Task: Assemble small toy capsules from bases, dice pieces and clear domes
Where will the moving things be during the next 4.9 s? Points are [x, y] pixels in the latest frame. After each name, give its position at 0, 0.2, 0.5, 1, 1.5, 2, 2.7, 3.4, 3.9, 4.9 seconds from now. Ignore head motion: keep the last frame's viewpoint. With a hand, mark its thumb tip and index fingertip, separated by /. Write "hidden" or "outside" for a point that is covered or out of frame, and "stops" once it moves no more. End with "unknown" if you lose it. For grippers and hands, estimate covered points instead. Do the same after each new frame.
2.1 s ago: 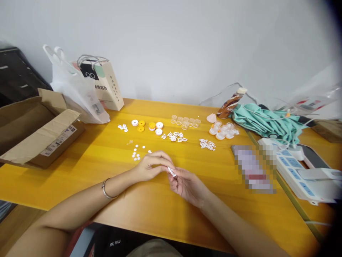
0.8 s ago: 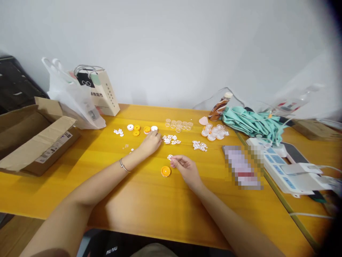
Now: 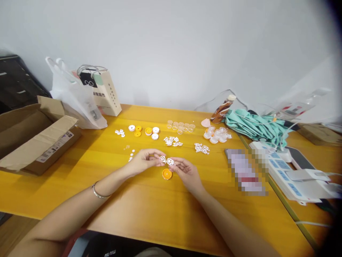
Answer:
white dotted dice piece: [170, 161] [169, 165] [167, 166] [168, 167] [168, 166] [170, 168] [165, 166] [168, 164] stops
white dotted dice piece: [162, 158] [164, 163] [166, 166] [166, 166] [166, 166] [169, 167] [165, 164] [167, 164] hidden hidden
left hand: [163, 162]/[165, 156] [165, 167]/[164, 160] [166, 170]/[166, 163] [166, 171]/[166, 164] [165, 170]/[166, 165] [167, 173]/[170, 167] [165, 167]/[168, 161] [167, 166]/[172, 163] [167, 166]/[171, 166] [179, 139]/[181, 132]
right hand: [171, 166]/[171, 159] [170, 169]/[169, 162] [170, 170]/[169, 164] [170, 171]/[169, 164] [170, 171]/[169, 164] [168, 169]/[171, 166] [165, 183]/[168, 170] [165, 171]/[166, 162] [166, 170]/[168, 164] [167, 171]/[169, 164]

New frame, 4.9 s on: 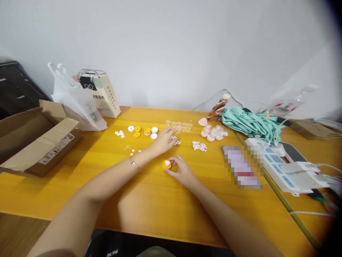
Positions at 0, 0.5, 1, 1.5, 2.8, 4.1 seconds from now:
white dotted dice piece: [167, 163] [167, 164] [166, 163] [167, 163] [168, 156] [169, 159]
clear plastic dome: [178, 131] [173, 142] [165, 157] [167, 162] [169, 154] [170, 158]
left hand: [176, 138]/[178, 131] [180, 132]/[183, 130] [166, 163]/[171, 155] [165, 168]/[167, 155] [166, 164]/[169, 153] [168, 167]/[167, 161]
right hand: [166, 169]/[167, 162] [166, 169]/[167, 163] [165, 169]/[166, 164] [166, 168]/[165, 162] [166, 163]/[167, 161] [173, 157]/[173, 156]

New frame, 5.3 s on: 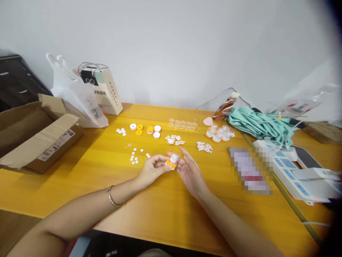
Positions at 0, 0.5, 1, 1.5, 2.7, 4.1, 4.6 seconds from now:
orange round capsule base: [171, 164] [172, 167] [172, 167] [171, 168] [170, 166] [171, 160] [201, 129]
clear plastic dome: [175, 157] [176, 159] [175, 159] [174, 161] [167, 158] [178, 156] [205, 126]
left hand: [173, 167]/[171, 162] [173, 169]/[172, 163] [173, 169]/[170, 163] [174, 170]/[171, 164] [170, 166]/[173, 163] [173, 173]/[170, 153] [171, 173]/[175, 166]
right hand: [186, 154]/[180, 147] [178, 161]/[180, 148] [179, 158]/[177, 155] [178, 161]/[172, 157] [172, 167]/[166, 168] [175, 159]/[176, 153] [200, 128]/[204, 123]

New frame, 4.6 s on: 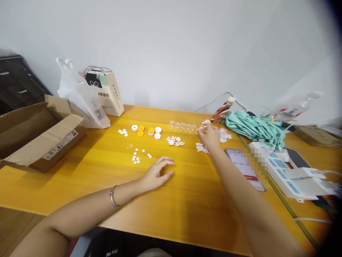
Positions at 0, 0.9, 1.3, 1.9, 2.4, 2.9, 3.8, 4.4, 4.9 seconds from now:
small white round plunger: hidden hidden hidden [123, 134] [143, 149] [171, 171] [171, 171] [171, 171] hidden
orange round capsule base: [141, 133] [141, 133] [141, 133] [141, 133] [141, 133] [141, 133] [141, 133] [162, 150] [170, 170]
left hand: [172, 172]/[176, 165] [173, 175]/[177, 170] [169, 173]/[176, 170] [126, 134]/[123, 134] [140, 137]/[141, 138] [173, 173]/[174, 172] [140, 137]/[140, 135] [158, 154]/[160, 150] [170, 175]/[174, 168]
right hand: [199, 130]/[203, 125] [189, 142]/[190, 134] [178, 175]/[173, 163] [178, 175]/[172, 162] [178, 175]/[173, 162] [176, 179]/[173, 163] stops

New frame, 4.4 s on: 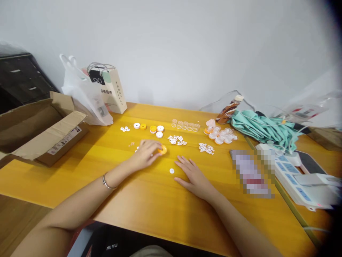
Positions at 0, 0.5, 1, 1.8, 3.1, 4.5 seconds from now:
orange round capsule base: [162, 149] [171, 169] [171, 166] stops
left hand: [159, 153]/[161, 149] [171, 174]/[175, 168] [170, 170]/[170, 163] [127, 147]/[127, 144] [168, 163]/[169, 164] [168, 167]/[170, 166]
right hand: [177, 178]/[174, 162] [177, 178]/[174, 163] [171, 171]/[170, 160] [173, 169]/[170, 162] [170, 169]/[168, 160] [175, 167]/[172, 163]

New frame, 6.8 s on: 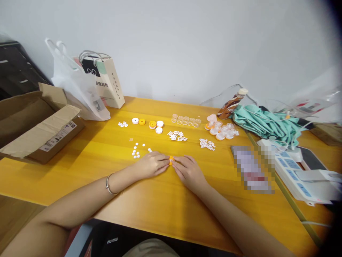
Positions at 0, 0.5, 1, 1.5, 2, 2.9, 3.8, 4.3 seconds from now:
tiny white cap: [150, 150] [150, 150] [149, 149] [150, 149] [149, 149] [169, 160] hidden hidden
left hand: [168, 166]/[171, 163] [169, 168]/[172, 162] [149, 146]/[153, 148] [149, 147]/[150, 151] [150, 147]/[151, 151] [168, 159]/[171, 162] [166, 164]/[170, 162] [166, 165]/[171, 161]
right hand: [176, 166]/[169, 163] [174, 163]/[172, 163] [175, 164]/[172, 159] [174, 164]/[172, 157] [174, 164]/[170, 155] [173, 165]/[173, 150] [173, 164]/[169, 154] [173, 163]/[170, 155]

